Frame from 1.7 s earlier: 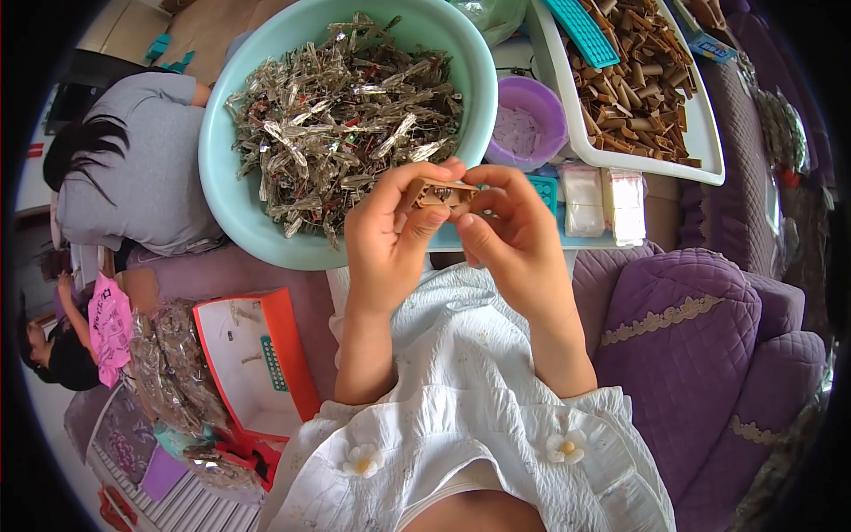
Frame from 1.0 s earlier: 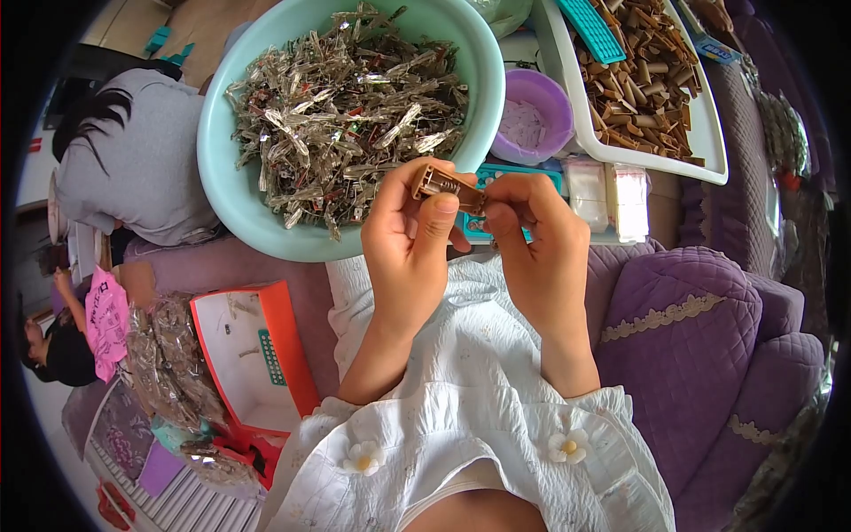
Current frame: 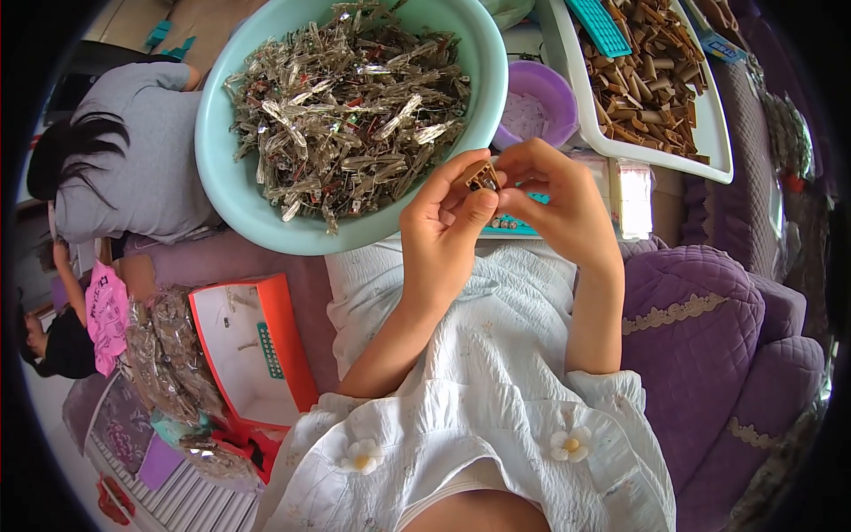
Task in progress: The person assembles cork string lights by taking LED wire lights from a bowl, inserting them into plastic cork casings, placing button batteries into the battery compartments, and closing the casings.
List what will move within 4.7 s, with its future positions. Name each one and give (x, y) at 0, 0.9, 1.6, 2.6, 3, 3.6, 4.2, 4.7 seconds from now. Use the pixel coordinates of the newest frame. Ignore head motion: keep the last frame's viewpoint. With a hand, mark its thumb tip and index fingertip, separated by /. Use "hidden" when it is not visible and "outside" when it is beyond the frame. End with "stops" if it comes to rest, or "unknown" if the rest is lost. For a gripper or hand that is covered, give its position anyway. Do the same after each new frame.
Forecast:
brown cork casing half with battery compartment: (483, 180) (473, 218) (465, 245) (465, 234) (469, 231) (489, 237) (523, 241) (497, 240)
bundled LED wire light: (487, 185) (481, 239) (466, 254) hidden hidden hidden hidden (524, 230)
silver button battery: hidden (489, 220) (465, 240) (465, 234) (469, 232) hidden hidden hidden
left hand: (490, 190)/(481, 154) (478, 231)/(473, 186) (468, 238)/(479, 218) (467, 237)/(478, 221) (472, 235)/(481, 219) (490, 243)/(498, 219) (524, 251)/(534, 228) (499, 230)/(517, 215)
right hand: (502, 192)/(506, 172) (503, 224)/(517, 211) (515, 174)/(504, 156) (523, 195)/(526, 179) (512, 188)/(515, 176) (505, 236)/(514, 230) (546, 236)/(536, 197) (684, 114)/(693, 116)

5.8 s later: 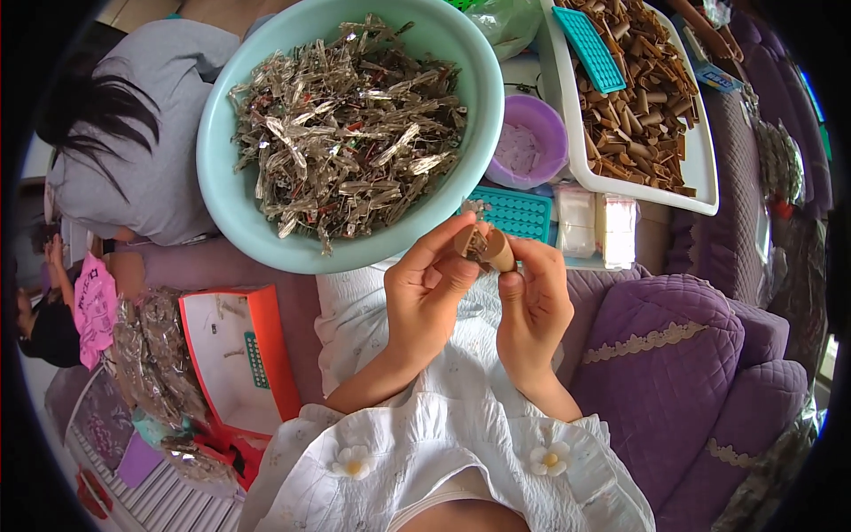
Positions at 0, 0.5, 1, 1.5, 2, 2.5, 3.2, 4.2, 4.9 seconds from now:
brown cork casing half with battery compartment: (472, 245) (474, 256) (385, 222) (365, 241) (370, 238) (380, 241) (442, 237) (460, 266) hidden
bundled LED wire light: (475, 213) (470, 215) (430, 195) (431, 247) (434, 243) (440, 247) (459, 282) (462, 317) hidden
brown cork casing cover half: (499, 250) (477, 268) (378, 230) (359, 244) (365, 240) (374, 244) (438, 239) (464, 269) hidden
small clear plastic pull tab: hidden hidden hidden hidden (511, 127) (529, 126) (507, 197) hidden hidden
left hand: (473, 265)/(465, 213) (491, 275)/(476, 226) (352, 231)/(394, 195) (321, 215)/(379, 249) (331, 209)/(385, 243) (340, 209)/(393, 247) (405, 217)/(448, 203) (443, 238)/(471, 237) (331, 191)/(326, 163)
right hand: (500, 269)/(508, 242) (475, 279)/(483, 251) (521, 176)/(519, 160) (514, 139)/(511, 138) (525, 130)/(530, 124) (543, 119)/(548, 116) (516, 193)/(515, 184) (485, 239)/(480, 230) outside

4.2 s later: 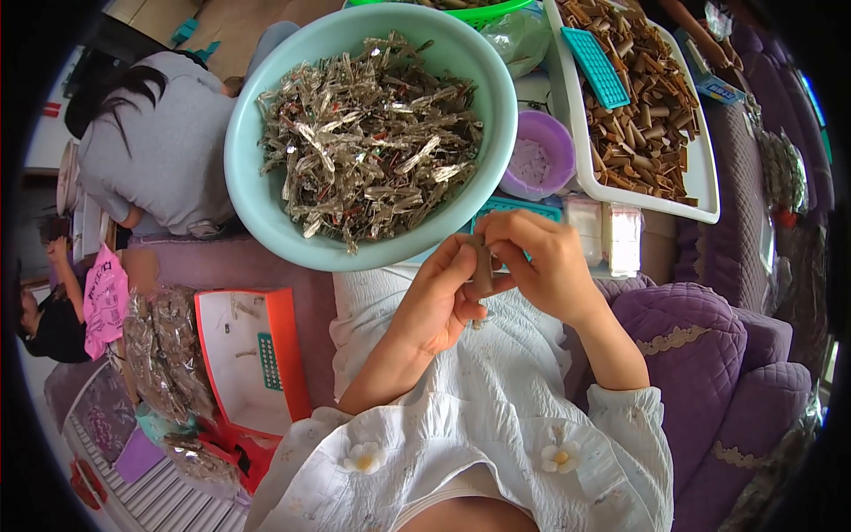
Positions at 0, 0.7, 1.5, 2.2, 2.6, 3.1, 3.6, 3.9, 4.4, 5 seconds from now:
brown cork casing half with battery compartment: hidden hidden hidden (672, 149) (680, 180) (607, 142) (612, 158) (536, 112) (440, 157) (441, 202)
bundled LED wire light: hidden hidden hidden hidden (385, 33) (410, 67) (364, 114) (460, 139) (429, 164) (465, 231)
left hand: (462, 240)/(487, 241) (361, 192)/(355, 167) (365, 199)/(367, 185) (456, 88)/(447, 73) (362, 9)/outside (371, 85)/(362, 74) (335, 100)/(324, 70) (400, 125)/(385, 92) (431, 167)/(406, 137) (437, 200)/(442, 176)
right hand: (501, 241)/(496, 232) (545, 11)/outside (668, 178)/(666, 167) (679, 157)/(681, 163) (688, 182)/(684, 168) (611, 153)/(608, 131) (617, 167)/(613, 148) (545, 131)/(538, 113) (452, 179)/(453, 166) (480, 225)/(486, 199)

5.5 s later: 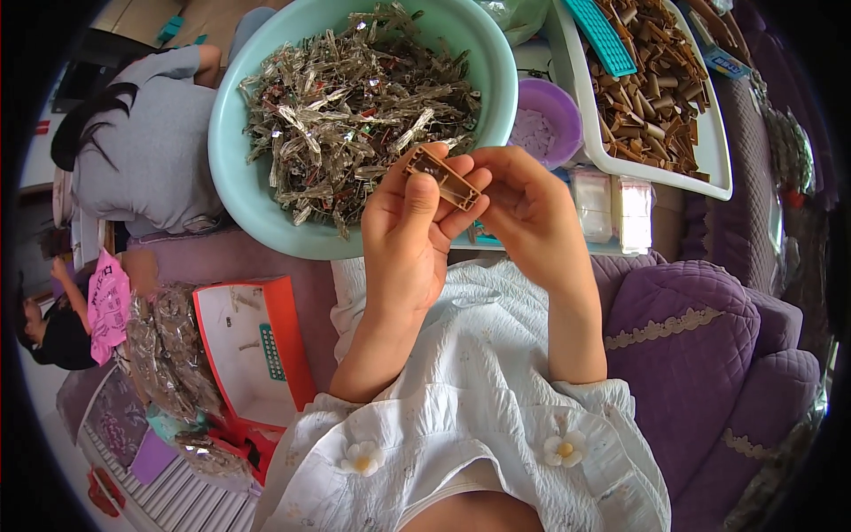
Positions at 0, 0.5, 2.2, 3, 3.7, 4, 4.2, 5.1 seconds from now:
brown cork casing half with battery compartment: (444, 180) (447, 158) (466, 207) (477, 218) (449, 226) (452, 233) (452, 231) (462, 229)
bundled LED wire light: (472, 221) (473, 230) (467, 238) (481, 254) (454, 260) (458, 265) (454, 268) (452, 261)
silver button battery: hidden hidden (473, 201) (478, 207) (453, 218) (454, 223) (456, 221) (461, 213)
left hand: (420, 171)/(439, 146) (456, 171)/(444, 131) (456, 198)/(483, 186) (465, 207)/(489, 188) (445, 215)/(465, 193) (448, 221)/(464, 196) (452, 221)/(463, 193) (455, 216)/(476, 202)
right hand: (479, 198)/(477, 163) (480, 175)/(482, 146) (476, 241)/(476, 228) (495, 226)/(507, 213) (533, 203)/(530, 196) (512, 193)/(511, 186) (516, 202)/(515, 193) (506, 202)/(507, 192)

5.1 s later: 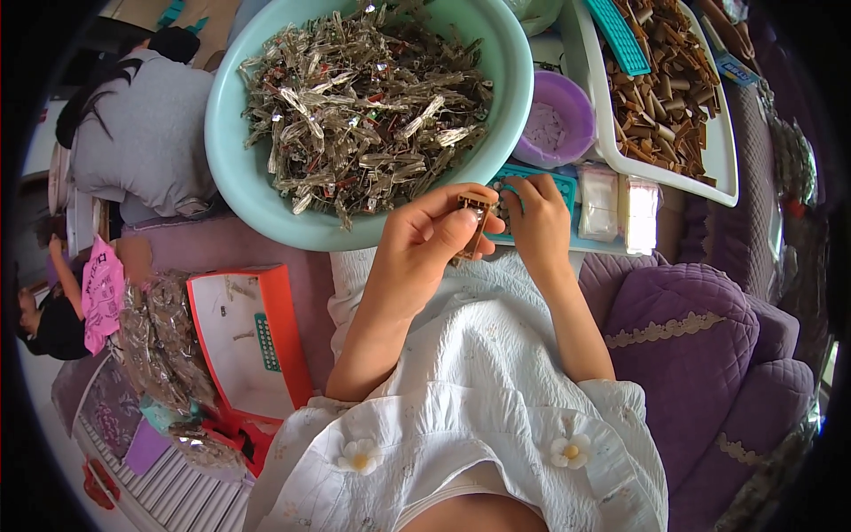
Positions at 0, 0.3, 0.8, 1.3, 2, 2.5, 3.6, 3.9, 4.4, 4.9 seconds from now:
brown cork casing half with battery compartment: (473, 223) (472, 213) (503, 220) (531, 244) (512, 226) (513, 199) (512, 211) (508, 212) (514, 216) (513, 225)
bundled LED wire light: (461, 257) (474, 242) hidden hidden (522, 201) (513, 235) (461, 187) (458, 184) (480, 182) (491, 177)
brown cork casing cover half: hidden hidden hidden hidden hidden (657, 164) (532, 214) (528, 215) (533, 221) (515, 240)
silver button battery: (472, 206) (474, 203) hidden hidden hidden (512, 187) hidden hidden hidden hidden
left hand: (468, 210)/(489, 196) (467, 202)/(485, 181) (505, 228)/(514, 199) (533, 253)/(541, 234) (509, 210)/(527, 197) (503, 189)/(514, 165) (517, 235)/(509, 187) (514, 235)/(504, 186) (514, 238)/(509, 188) (523, 259)/(522, 197)
right hand: (514, 196)/(515, 185) (514, 196)/(517, 188) (526, 221)/(531, 209) (553, 245)/(559, 207) (687, 145)/(681, 139) (685, 175)/(648, 161) (530, 235)/(543, 193) (514, 239)/(536, 200) (527, 240)/(550, 207) (498, 252)/(526, 223)

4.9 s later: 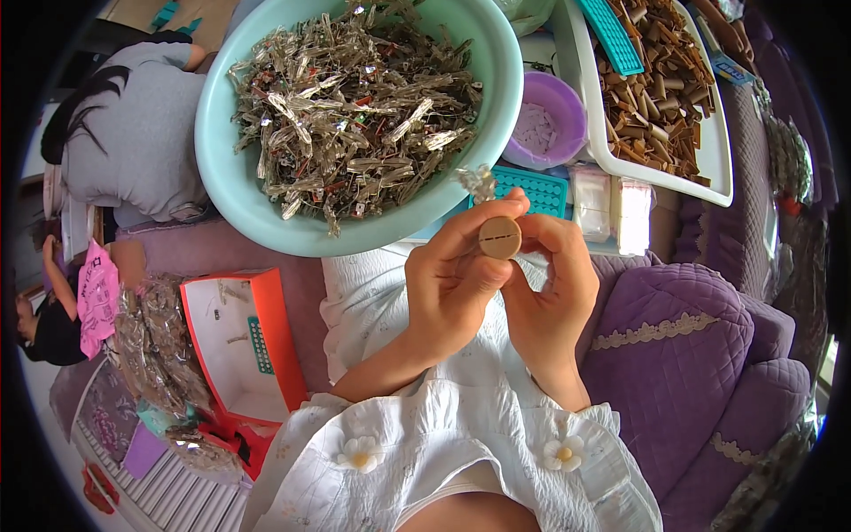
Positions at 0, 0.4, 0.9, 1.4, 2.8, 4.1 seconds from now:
brown cork casing half with battery compartment: (499, 230) (500, 233) (457, 252) (408, 245) (416, 222) (406, 214)
bundled LED wire light: (476, 182) (486, 195) (415, 196) (326, 234) hidden hidden
brown cork casing cover half: (501, 246) (492, 245) (458, 269) (416, 258) (422, 235) (412, 225)
left hand: (509, 266)/(508, 203) (476, 250)/(522, 230) (466, 301)/(475, 237) (458, 259)/(410, 210) (455, 243)/(425, 199) (440, 231)/(415, 195)
right hand: (484, 258)/(513, 228) (468, 255)/(482, 241) (472, 276)/(487, 216) (532, 112)/(528, 109) (526, 112)/(523, 111) (570, 84)/(565, 79)

